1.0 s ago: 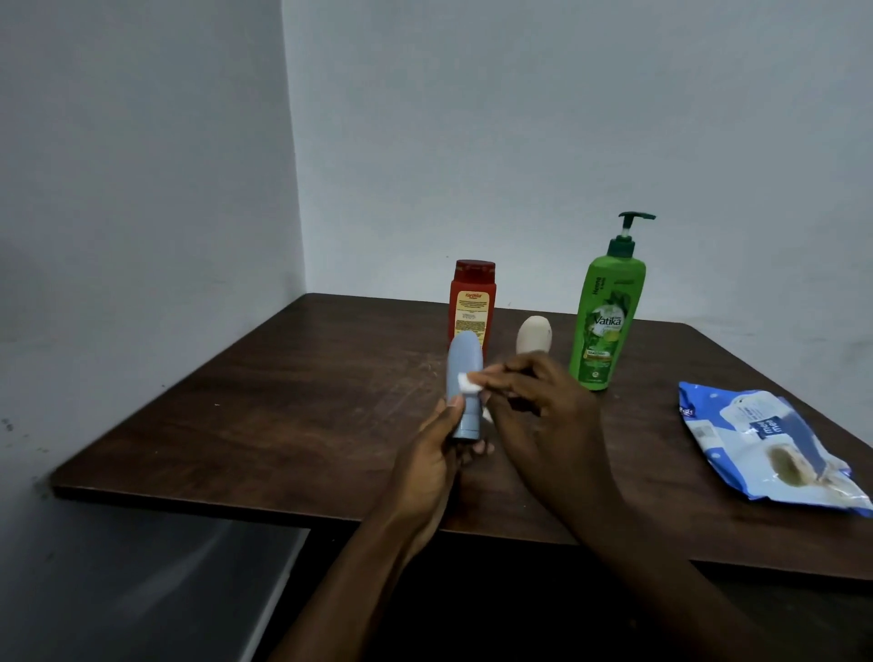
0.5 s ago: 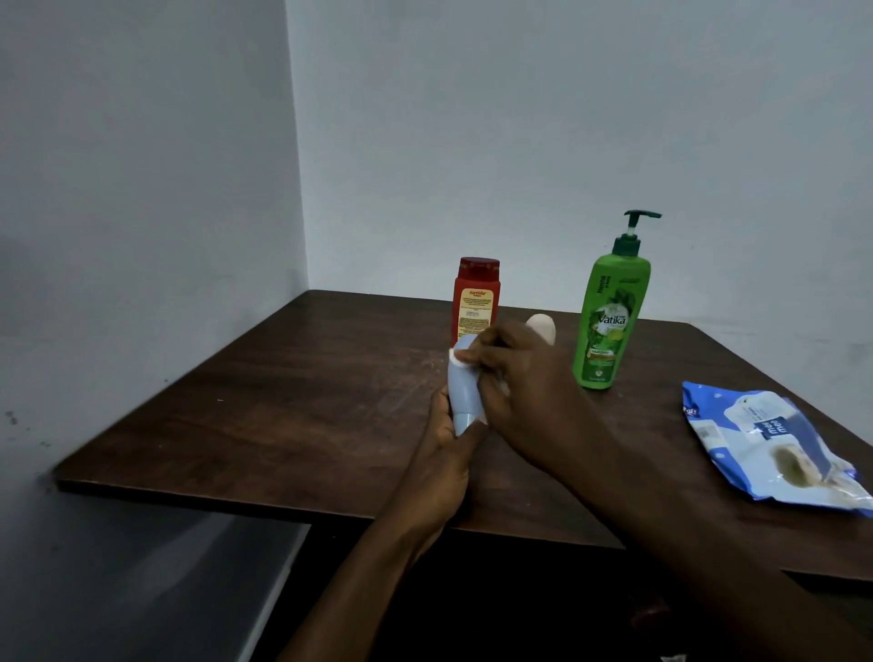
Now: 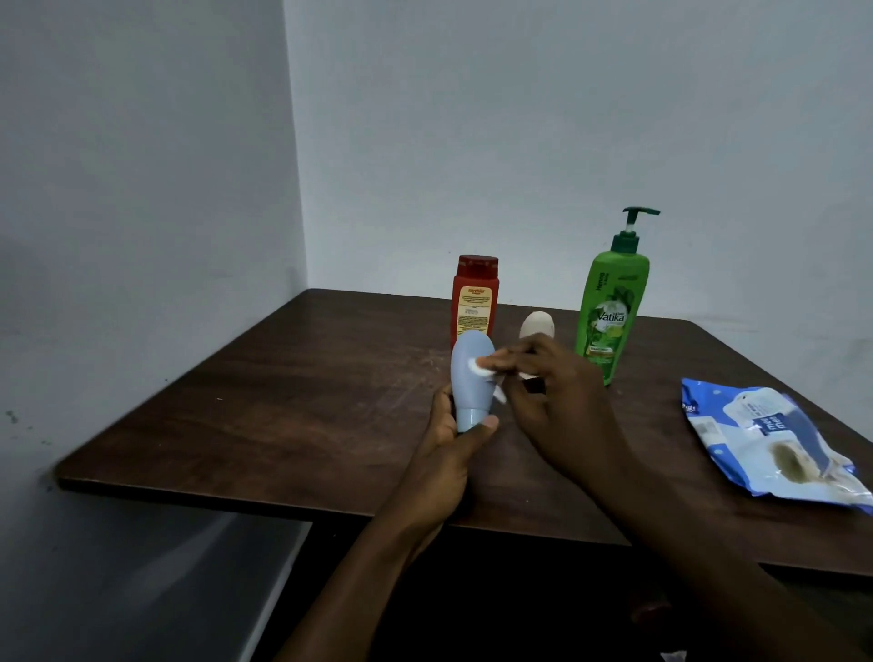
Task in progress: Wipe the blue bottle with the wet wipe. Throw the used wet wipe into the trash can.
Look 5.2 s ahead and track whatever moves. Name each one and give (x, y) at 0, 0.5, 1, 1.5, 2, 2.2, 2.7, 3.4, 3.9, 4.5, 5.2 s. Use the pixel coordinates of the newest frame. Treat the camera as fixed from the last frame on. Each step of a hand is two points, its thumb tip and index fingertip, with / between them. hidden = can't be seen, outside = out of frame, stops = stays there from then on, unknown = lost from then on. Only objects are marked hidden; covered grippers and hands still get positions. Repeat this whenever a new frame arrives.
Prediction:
small blue bottle: (472, 379) (468, 377) (460, 368) (473, 362) (475, 364) (468, 369) (444, 379) (469, 377) (439, 339) (415, 337) (414, 337)
white wet wipe: (482, 369) (472, 419) (470, 416) (490, 411) (503, 400) (499, 405) (494, 397) (538, 413) (495, 365) (478, 383) (472, 384)
left hand: (495, 410)/(470, 375) (460, 409)/(480, 392) (447, 378)/(482, 393) (452, 381)/(471, 384) (465, 388)/(489, 390) (462, 397)/(489, 395) (472, 396)/(483, 386) (487, 382)/(512, 379) (457, 371)/(447, 354) (440, 357)/(403, 347) (435, 362)/(401, 356)
right hand: (506, 373)/(484, 354) (487, 431)/(474, 402) (487, 426)/(476, 404) (501, 414)/(494, 395) (513, 407)/(507, 381) (507, 411)/(505, 384) (503, 410)/(506, 378) (552, 424)/(543, 395) (497, 363)/(490, 348) (482, 384)/(475, 369) (476, 384)/(470, 370)

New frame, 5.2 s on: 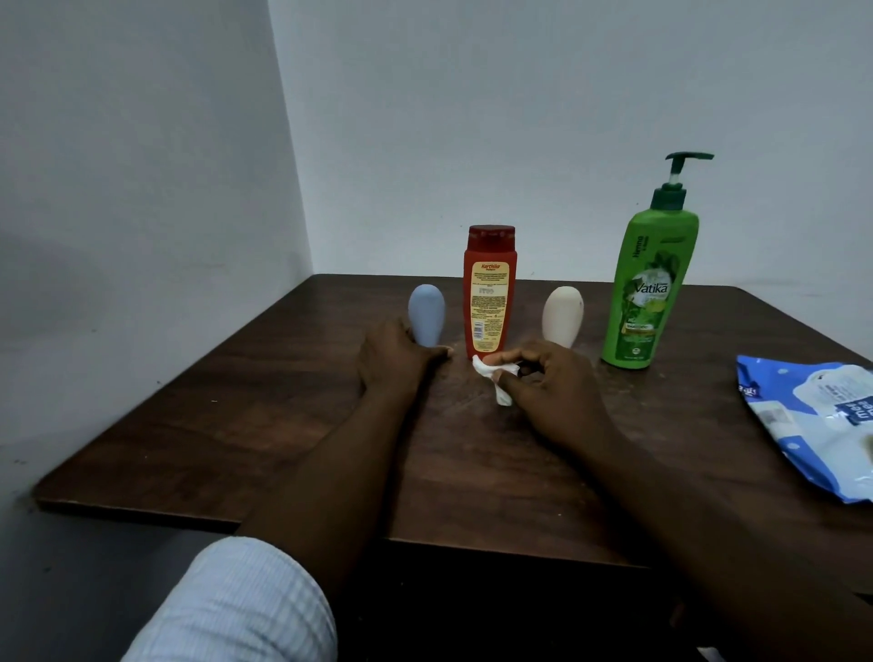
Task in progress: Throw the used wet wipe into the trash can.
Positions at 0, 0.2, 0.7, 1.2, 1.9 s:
white wet wipe: (494, 373) (495, 371) (515, 359) (572, 368) (753, 539)
left hand: (451, 348)/(414, 342) (455, 349)/(409, 336) (495, 350)/(469, 331) (560, 371)/(564, 354) (731, 521)/(753, 507)
right hand: (498, 373)/(490, 357) (499, 370)/(492, 354) (516, 359)/(511, 337) (586, 367)/(577, 349) (758, 534)/(761, 510)

